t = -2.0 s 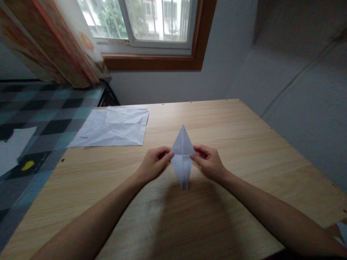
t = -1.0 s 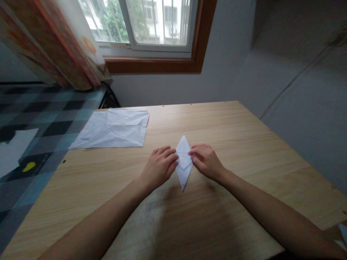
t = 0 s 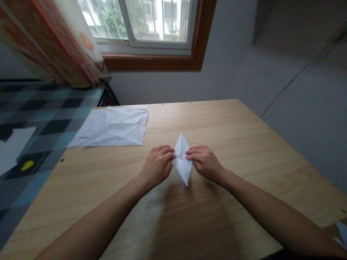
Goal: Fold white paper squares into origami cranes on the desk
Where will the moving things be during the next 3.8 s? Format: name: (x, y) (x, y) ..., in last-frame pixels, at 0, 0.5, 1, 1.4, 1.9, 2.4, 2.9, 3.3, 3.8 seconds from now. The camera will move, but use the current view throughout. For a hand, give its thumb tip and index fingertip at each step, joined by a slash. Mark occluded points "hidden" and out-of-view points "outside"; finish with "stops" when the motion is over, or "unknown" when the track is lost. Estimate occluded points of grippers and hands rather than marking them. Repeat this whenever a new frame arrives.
left hand: (171, 159)/(176, 160) (173, 161)/(180, 161) (180, 168)/(179, 161) (174, 160)/(179, 158) (177, 161)/(175, 163) (178, 166)/(182, 161) (179, 167)/(183, 162) (181, 169)/(182, 163) (181, 172)/(182, 162)
right hand: (192, 158)/(185, 162) (186, 167)/(184, 170) (184, 168)/(182, 159) (184, 170)/(182, 157) (185, 158)/(188, 160) (186, 157)/(182, 145) (186, 158)/(181, 151) (182, 168)/(181, 157) (191, 164)/(187, 166)

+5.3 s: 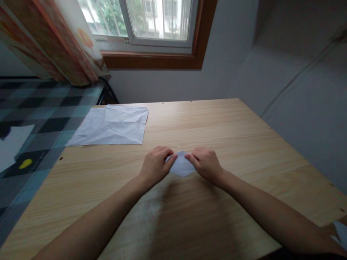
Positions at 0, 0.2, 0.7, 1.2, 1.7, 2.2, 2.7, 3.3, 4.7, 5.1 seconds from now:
white paper origami crane: (182, 163) (184, 163) (181, 157) (181, 155) (181, 156) (182, 158) (184, 163) (180, 154) (173, 149) (172, 147)
left hand: (176, 156)/(173, 159) (176, 159)/(179, 156) (182, 166)/(179, 166) (175, 159)/(179, 159) (180, 165)/(180, 162) (179, 163)/(181, 162) (177, 160)/(175, 162) (181, 156)/(175, 152) (180, 157)/(181, 158) (178, 156)/(179, 157)
right hand: (185, 156)/(193, 164) (186, 155)/(192, 155) (183, 170)/(184, 166) (187, 158)/(185, 158) (187, 157)/(180, 151) (185, 159)/(185, 162) (186, 157)/(186, 153) (181, 155)/(186, 150) (183, 161)/(175, 159) (184, 160)/(180, 155)

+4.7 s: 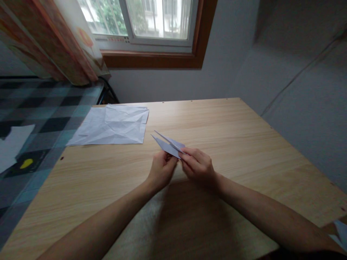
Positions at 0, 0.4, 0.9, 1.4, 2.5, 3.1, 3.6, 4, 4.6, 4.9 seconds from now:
white paper origami crane: (173, 148) (173, 147) (173, 149) (175, 154) (176, 160) (182, 156) stops
left hand: (181, 156)/(182, 157) (179, 155)/(179, 156) (181, 158)/(181, 159) (181, 156)/(181, 159) (177, 151)/(165, 145) (181, 161)/(179, 156) (180, 155)/(171, 156) (179, 155)/(173, 150) (180, 154)/(173, 155) (180, 155)/(173, 157)
right hand: (184, 160)/(176, 158) (185, 159)/(181, 154) (186, 158)/(180, 148) (183, 156)/(184, 154) (184, 161)/(178, 151) (181, 158)/(184, 157) (182, 156)/(185, 146) (186, 151)/(188, 154) (185, 155)/(187, 146) (183, 156)/(186, 155)

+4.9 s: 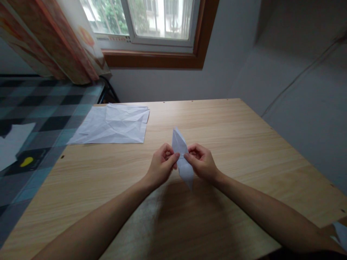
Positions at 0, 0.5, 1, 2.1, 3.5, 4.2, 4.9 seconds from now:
white paper origami crane: (183, 157) (183, 158) (183, 158) (184, 152) (180, 162) (183, 160) (183, 150)
left hand: (181, 154)/(173, 157) (181, 156)/(171, 155) (179, 155)/(177, 152) (180, 156)/(181, 155) (178, 155)/(177, 149) (181, 164)/(179, 149) (180, 157)/(173, 155)
right hand: (184, 156)/(186, 154) (183, 156)/(189, 147) (184, 153)/(189, 157) (180, 163)/(180, 165) (184, 159)/(184, 159) (183, 162)/(184, 156) (184, 155)/(187, 156)

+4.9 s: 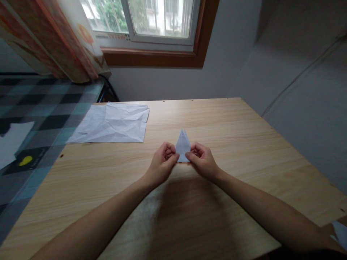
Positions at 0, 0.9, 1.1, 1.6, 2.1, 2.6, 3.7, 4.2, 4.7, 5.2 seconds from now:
white paper origami crane: (183, 149) (183, 147) (183, 150) (184, 148) (182, 149) (184, 147) (182, 158) stops
left hand: (181, 156)/(173, 154) (186, 161)/(180, 162) (187, 163)/(180, 160) (186, 161)/(180, 159) (178, 154)/(173, 151) (179, 157)/(175, 151) (186, 160)/(184, 152) (184, 159)/(185, 156) stops
right hand: (184, 155)/(187, 155) (185, 157)/(190, 161) (180, 165)/(183, 162) (179, 167)/(187, 164) (184, 156)/(190, 155) (185, 155)/(192, 145) (187, 157)/(189, 146) (188, 154)/(191, 150) (188, 154)/(190, 153) (187, 152)/(191, 151)

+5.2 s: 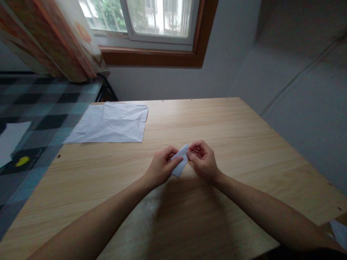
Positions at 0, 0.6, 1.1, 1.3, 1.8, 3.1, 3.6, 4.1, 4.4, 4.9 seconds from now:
white paper origami crane: (181, 160) (179, 160) (182, 151) (181, 155) (181, 156) (183, 140) (191, 142) (217, 119) (223, 115) (223, 118)
left hand: (184, 158)/(182, 158) (182, 157)/(181, 153) (187, 166)/(180, 164) (188, 170)/(179, 167) (189, 174)/(179, 169) (164, 141)/(159, 147) (163, 140)/(160, 146) (163, 140)/(160, 147) (164, 141)/(161, 148) (167, 145)/(166, 152)
right hand: (186, 152)/(190, 151) (183, 154)/(187, 156) (185, 158)/(190, 162) (181, 168)/(186, 165) (184, 173)/(184, 162) (207, 137)/(209, 140) (209, 136)/(213, 138) (226, 127)/(230, 124) (223, 127)/(228, 121) (225, 128)/(231, 120)

